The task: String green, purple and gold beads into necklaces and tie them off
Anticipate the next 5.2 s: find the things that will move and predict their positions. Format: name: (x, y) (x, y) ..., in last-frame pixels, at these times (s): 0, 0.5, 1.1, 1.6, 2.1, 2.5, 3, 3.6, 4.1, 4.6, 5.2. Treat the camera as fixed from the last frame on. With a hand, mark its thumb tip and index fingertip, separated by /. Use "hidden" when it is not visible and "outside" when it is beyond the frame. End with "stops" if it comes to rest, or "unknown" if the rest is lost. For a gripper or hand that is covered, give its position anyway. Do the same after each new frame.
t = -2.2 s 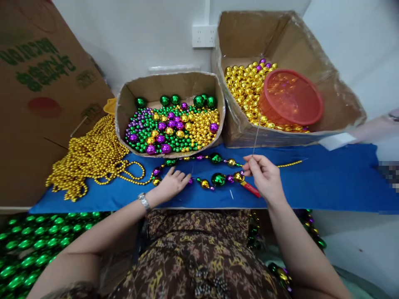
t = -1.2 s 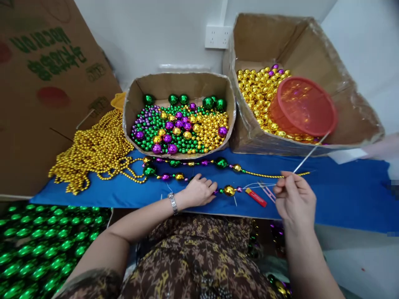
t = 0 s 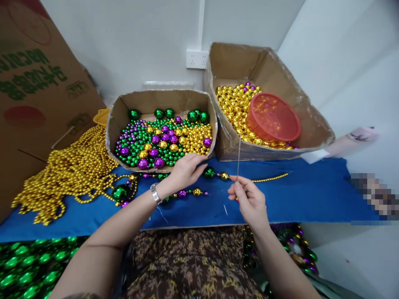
long beading needle: (239, 159) (230, 162) (221, 160) (216, 161) (206, 161) (206, 164) (208, 169) (207, 183) (198, 188) (199, 202) (200, 219)
large green bead: (192, 117) (192, 117) (195, 114) (196, 127) (193, 139) (192, 140) (191, 143) (197, 170) (201, 200) (203, 214) (198, 219)
left hand: (206, 165)/(209, 159) (206, 149)/(207, 143) (196, 119)/(194, 107) (198, 124)/(200, 116) (193, 138)/(195, 131) (193, 140)/(195, 131) (192, 143)/(194, 134) (201, 182)/(198, 153) (202, 203)/(205, 186) (197, 206)/(206, 199) (193, 212)/(200, 207)
right hand: (235, 182)/(229, 176) (230, 186)/(225, 179) (225, 180)/(219, 177) (223, 175)/(217, 171) (218, 178)/(212, 174) (218, 181)/(212, 177) (219, 185)/(213, 181) (216, 195)/(209, 191) (211, 213)/(209, 214) (210, 221)/(210, 228) (207, 226)/(206, 234)

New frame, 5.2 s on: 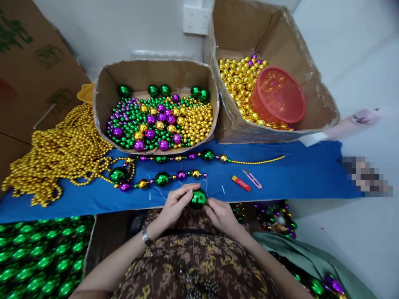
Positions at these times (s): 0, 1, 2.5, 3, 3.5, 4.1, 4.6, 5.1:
long beading needle: (199, 199) (190, 172) (197, 164) (197, 157) (199, 170) (205, 160) (206, 152) (198, 154)
large green bead: (198, 199) (201, 176) (206, 167) (209, 161) (209, 171) (213, 171) stops
small gold bead: hidden hidden hidden (188, 140) (198, 169) hidden hidden hidden
medium purple bead: hidden hidden hidden hidden hidden hidden (181, 109) (187, 134)
left hand: (193, 192)/(200, 187) (194, 173)/(198, 167) (186, 140)/(188, 140) (189, 137)/(192, 137) (200, 163)/(199, 160) (201, 139)/(203, 143) (191, 114)/(190, 110) (186, 129)/(190, 127)
right hand: (206, 204)/(206, 211) (205, 189)/(203, 194) (209, 182)/(206, 186) (211, 178)/(207, 181) (214, 183)/(210, 183) (210, 170)/(203, 165) stops

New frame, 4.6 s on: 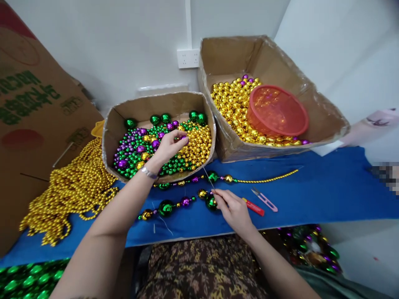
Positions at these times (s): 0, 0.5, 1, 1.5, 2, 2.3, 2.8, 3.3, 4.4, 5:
green, purple and gold bead necklace: (188, 181) (188, 181) (188, 181) (188, 181) (188, 181) (188, 181) (188, 181) (188, 181) (188, 181) (205, 184)
long beading needle: (208, 177) (200, 180) (201, 183) (204, 178) (197, 180) (197, 180) (208, 180) (223, 192) (246, 194) (311, 174)
medium purple bead: (179, 137) (185, 163) (190, 172) (211, 187) (206, 191) (207, 191) (219, 190) (226, 196) hidden (242, 207)
small green bead: hidden hidden hidden hidden (182, 162) (185, 167) (197, 170) hidden hidden hidden
left hand: (189, 140)/(188, 137) (184, 158)/(187, 155) (196, 175)/(193, 163) (177, 165)/(178, 167) (180, 164)/(184, 160) (184, 165)/(187, 161) (199, 173)/(200, 165) (230, 191)/(229, 189) (245, 197)/(243, 201) (249, 195)/(245, 198)
right hand: (216, 196)/(210, 191) (214, 198)/(208, 193) (212, 199)/(206, 194) (217, 197)/(211, 195) (214, 200)/(208, 197) (213, 200)/(207, 196) (225, 200)/(219, 195) (228, 200)/(224, 203) (249, 199)/(245, 191) (319, 166)/(305, 174)

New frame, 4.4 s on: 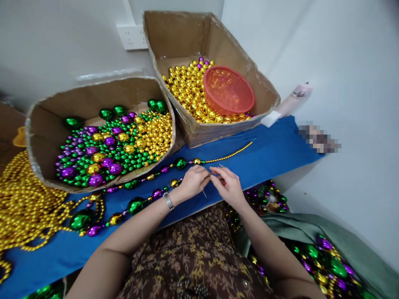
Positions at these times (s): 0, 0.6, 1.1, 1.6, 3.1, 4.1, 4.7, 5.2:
green, purple and gold bead necklace: (158, 174) (161, 172) (168, 185) (172, 176) (168, 187) (156, 193) (131, 212) (164, 202)
long beading needle: (210, 173) (252, 143) (267, 142) hidden hidden hidden (269, 183) (269, 183)
large green bead: (181, 191) (181, 191) (181, 191) (185, 178) hidden (162, 199) hidden (167, 213)
medium purple bead: hidden (208, 185) (187, 177) (194, 168) hidden hidden hidden hidden
left hand: (210, 176)/(209, 179) (212, 173)/(210, 177) (204, 166)/(201, 170) (196, 148)/(194, 152) (191, 161)/(185, 168) (186, 161)/(184, 165) (168, 137)/(162, 149) (191, 182)/(184, 185)
right hand: (212, 177)/(208, 171) (256, 135)/(249, 144) (284, 129)/(274, 140) unknown

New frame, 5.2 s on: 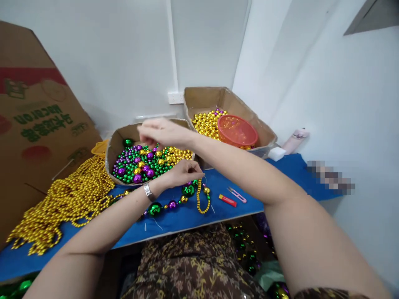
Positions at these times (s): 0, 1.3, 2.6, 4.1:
large green bead: (188, 190) (184, 189) (180, 190) (182, 187)
left hand: (205, 175)/(200, 178) (191, 167)/(191, 160) (189, 169)/(180, 144) (175, 165)/(174, 173)
right hand: (132, 130)/(142, 141) (194, 175)/(195, 177) (199, 167)/(195, 166) (194, 182)/(193, 190)

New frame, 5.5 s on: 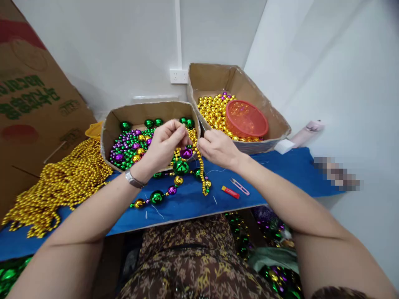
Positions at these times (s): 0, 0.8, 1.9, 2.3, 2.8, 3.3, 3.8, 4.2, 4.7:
green, purple and gold bead necklace: (178, 179) (179, 176) (179, 185) (179, 186) (179, 186) (182, 188) (179, 188) stops
large green bead: (181, 167) (181, 161) (193, 178) (192, 181) (193, 184) (192, 180) (194, 180) (195, 179) (193, 183)
medium purple bead: (186, 153) (181, 151) (187, 169) (185, 173) (186, 175) (191, 174) (190, 174) (189, 172) (185, 176)
left hand: (190, 125)/(184, 135) (179, 133)/(175, 142) (182, 145)/(180, 152) (186, 150)/(184, 157) (189, 153)/(185, 162) (193, 164)/(191, 172) (185, 161)/(184, 167) (186, 168)/(186, 167) (186, 167)/(183, 165)
right hand: (197, 143)/(202, 149) (190, 145)/(198, 149) (196, 165)/(196, 160) (192, 169)/(193, 169) (198, 165)/(196, 165) (194, 169)/(189, 165) (201, 158)/(200, 161) (198, 162)/(196, 164) (188, 166)/(188, 169)

